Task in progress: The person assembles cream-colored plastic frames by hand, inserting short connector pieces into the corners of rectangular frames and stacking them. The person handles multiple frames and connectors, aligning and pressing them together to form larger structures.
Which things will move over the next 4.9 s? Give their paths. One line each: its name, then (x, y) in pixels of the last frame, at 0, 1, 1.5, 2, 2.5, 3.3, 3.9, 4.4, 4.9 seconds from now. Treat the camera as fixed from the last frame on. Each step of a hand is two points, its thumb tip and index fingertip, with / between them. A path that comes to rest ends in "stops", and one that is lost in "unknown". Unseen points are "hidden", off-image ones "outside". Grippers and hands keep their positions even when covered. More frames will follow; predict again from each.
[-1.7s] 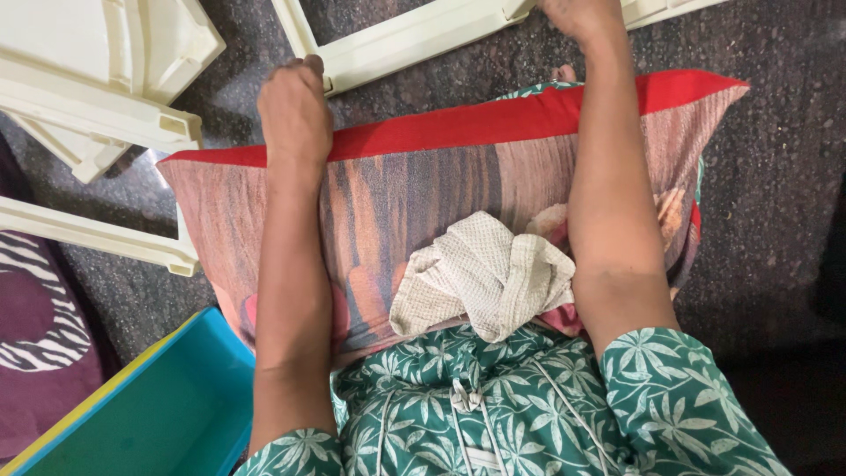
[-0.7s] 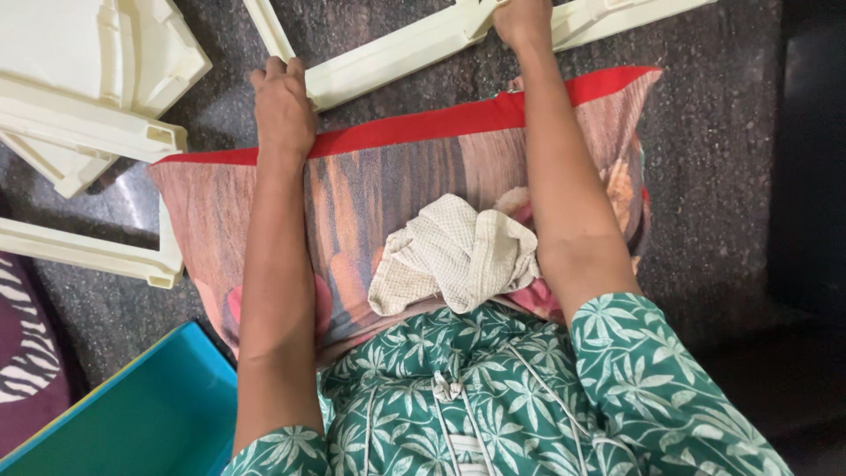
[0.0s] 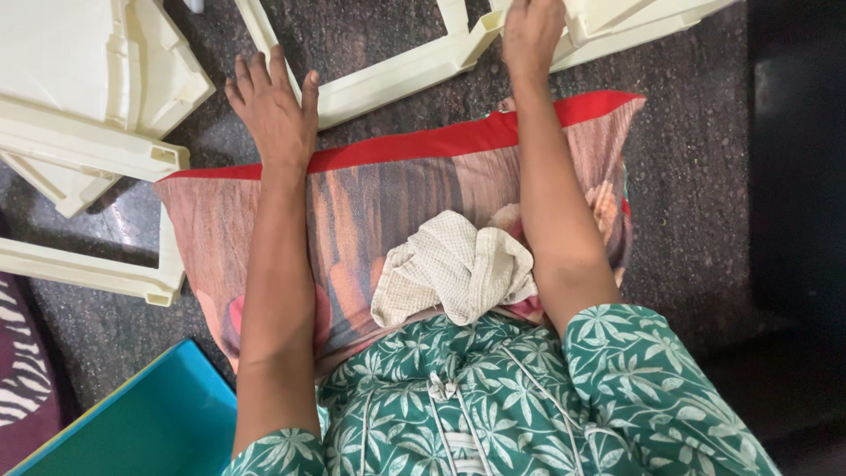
cream plastic frame with four legs: (364, 29) (358, 18) (368, 39) (365, 33) (363, 31) (366, 27) (360, 28) (355, 19) (341, 27)
cream rectangular frame with corner sockets: (66, 205) (66, 205) (66, 205) (66, 205) (66, 205) (66, 205) (66, 205) (43, 189) (38, 209)
left hand: (314, 78)/(274, 48) (295, 97)/(281, 79) (302, 101)/(288, 104) (261, 9)/outside outside (305, 82)/(257, 54) (299, 104)/(275, 94) (124, 122)/(119, 141) (134, 132)/(114, 167)
right hand: outside (452, 50)/(473, 53) (456, 70)/(472, 72) (447, 66)/(461, 63) (442, 61)/(458, 50) (450, 33)/(462, 22) (449, 59)/(464, 41) (441, 41)/(456, 18) (455, 3)/outside

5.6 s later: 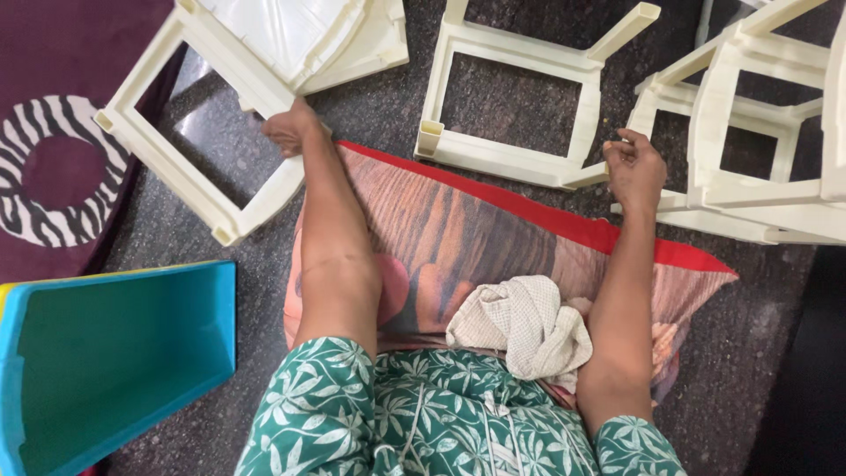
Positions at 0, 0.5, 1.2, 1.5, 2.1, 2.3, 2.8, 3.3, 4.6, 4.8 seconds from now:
cream rectangular frame with corner sockets: (209, 126) (202, 147) stops
white plastic panel with cream rim: (284, 26) (284, 26) (284, 26) outside outside outside (341, 114) stops
solid cream plastic panel: (364, 42) (366, 34) (363, 32) (358, 31) (346, 38) (332, 60) (452, 107) stops
left hand: (302, 93)/(272, 123) (341, 66)/(329, 49) (331, 57)/(338, 70) (316, 56)/(320, 62) (278, 65)/(291, 62) (272, 82)/(279, 90) (374, 20)/outside (404, 14)/outside outside (657, 139)/(621, 71)
right hand: (609, 143)/(622, 129) (612, 138)/(624, 124) (612, 135)/(625, 120) (611, 137)/(624, 122) (608, 143)/(621, 127) (604, 143)/(618, 127) (595, 134)/(608, 116) (597, 130)/(610, 111) (609, 144)/(651, 106) (595, 187)/(663, 131)

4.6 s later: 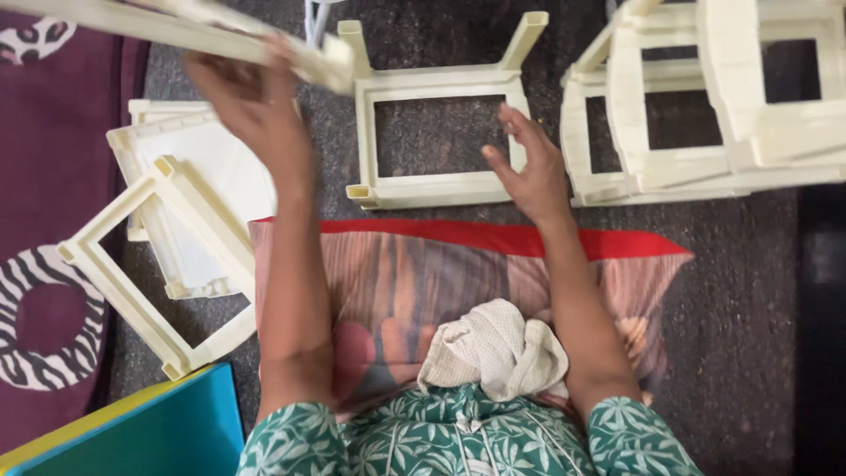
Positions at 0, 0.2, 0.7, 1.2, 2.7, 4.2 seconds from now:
cream rectangular frame with corner sockets: (198, 26) (349, 85) (506, 97) (463, 106) (459, 106) (459, 129)
left hand: (281, 53)/(217, 29) (486, 146)/(421, 100) (414, 161)/(369, 132) (336, 154)/(334, 147) (347, 141)/(342, 134) (368, 152)/(365, 152)
right hand: (482, 153)/(504, 108) (468, 201)/(503, 132) (600, 142)/(610, 118) (576, 137)/(571, 124) (563, 126)/(558, 117) (564, 124)/(558, 125)

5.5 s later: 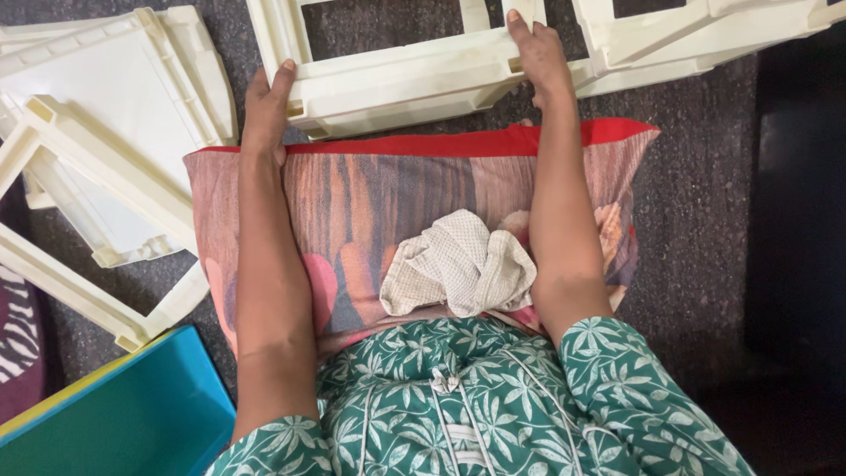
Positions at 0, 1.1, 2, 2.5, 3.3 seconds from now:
cream rectangular frame with corner sockets: (397, 20) (394, 10) (408, 17) (415, 15) (393, 15)
left hand: (291, 64)/(280, 64) (284, 84)/(246, 45) (342, 38)/outside (311, 15)/outside (347, 86)/(330, 64)
right hand: (512, 14)/(538, 25) (504, 48)/(519, 61) (476, 23)/outside (486, 18)/outside (457, 66)/(479, 35)

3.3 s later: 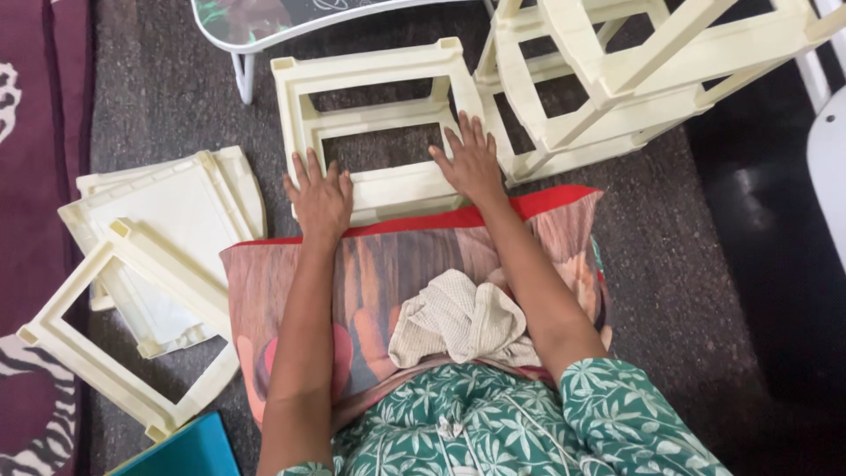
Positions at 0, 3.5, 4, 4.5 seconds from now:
cream rectangular frame with corner sockets: (379, 128) (365, 112) stops
bunch of cream plastic connector rods: hidden hidden (281, 76) (307, 189)
right hand: (432, 156)/(447, 132) (408, 142)/(424, 121) (410, 142)/(426, 115) (393, 170)/(385, 132)

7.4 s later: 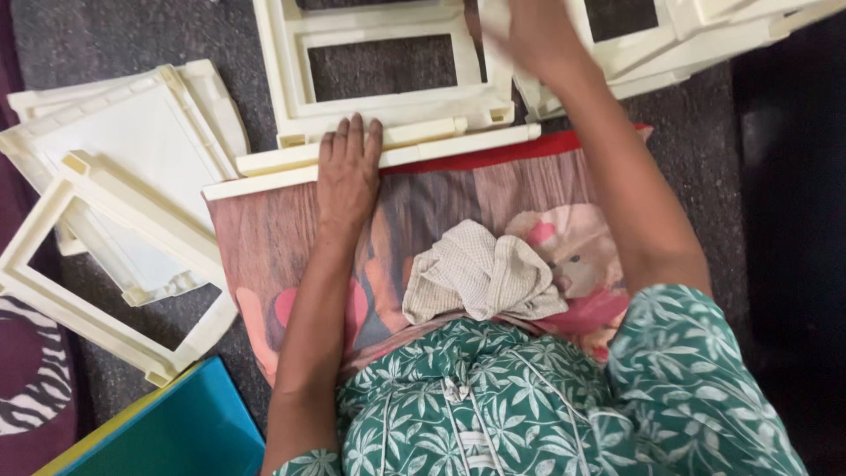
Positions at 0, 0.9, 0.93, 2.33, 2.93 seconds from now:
bunch of cream plastic connector rods: (370, 156) (387, 175) (391, 176) (348, 166) (346, 162)
cream plastic connector rod: (494, 29) hidden hidden outside outside
left hand: (365, 154)/(371, 120) (386, 170)/(387, 149) (389, 172)/(391, 152) (388, 156)/(385, 127) (388, 155)/(385, 126)
right hand: (478, 80)/(484, 38) (455, 191)/(451, 158) (458, 194)/(455, 161) unknown

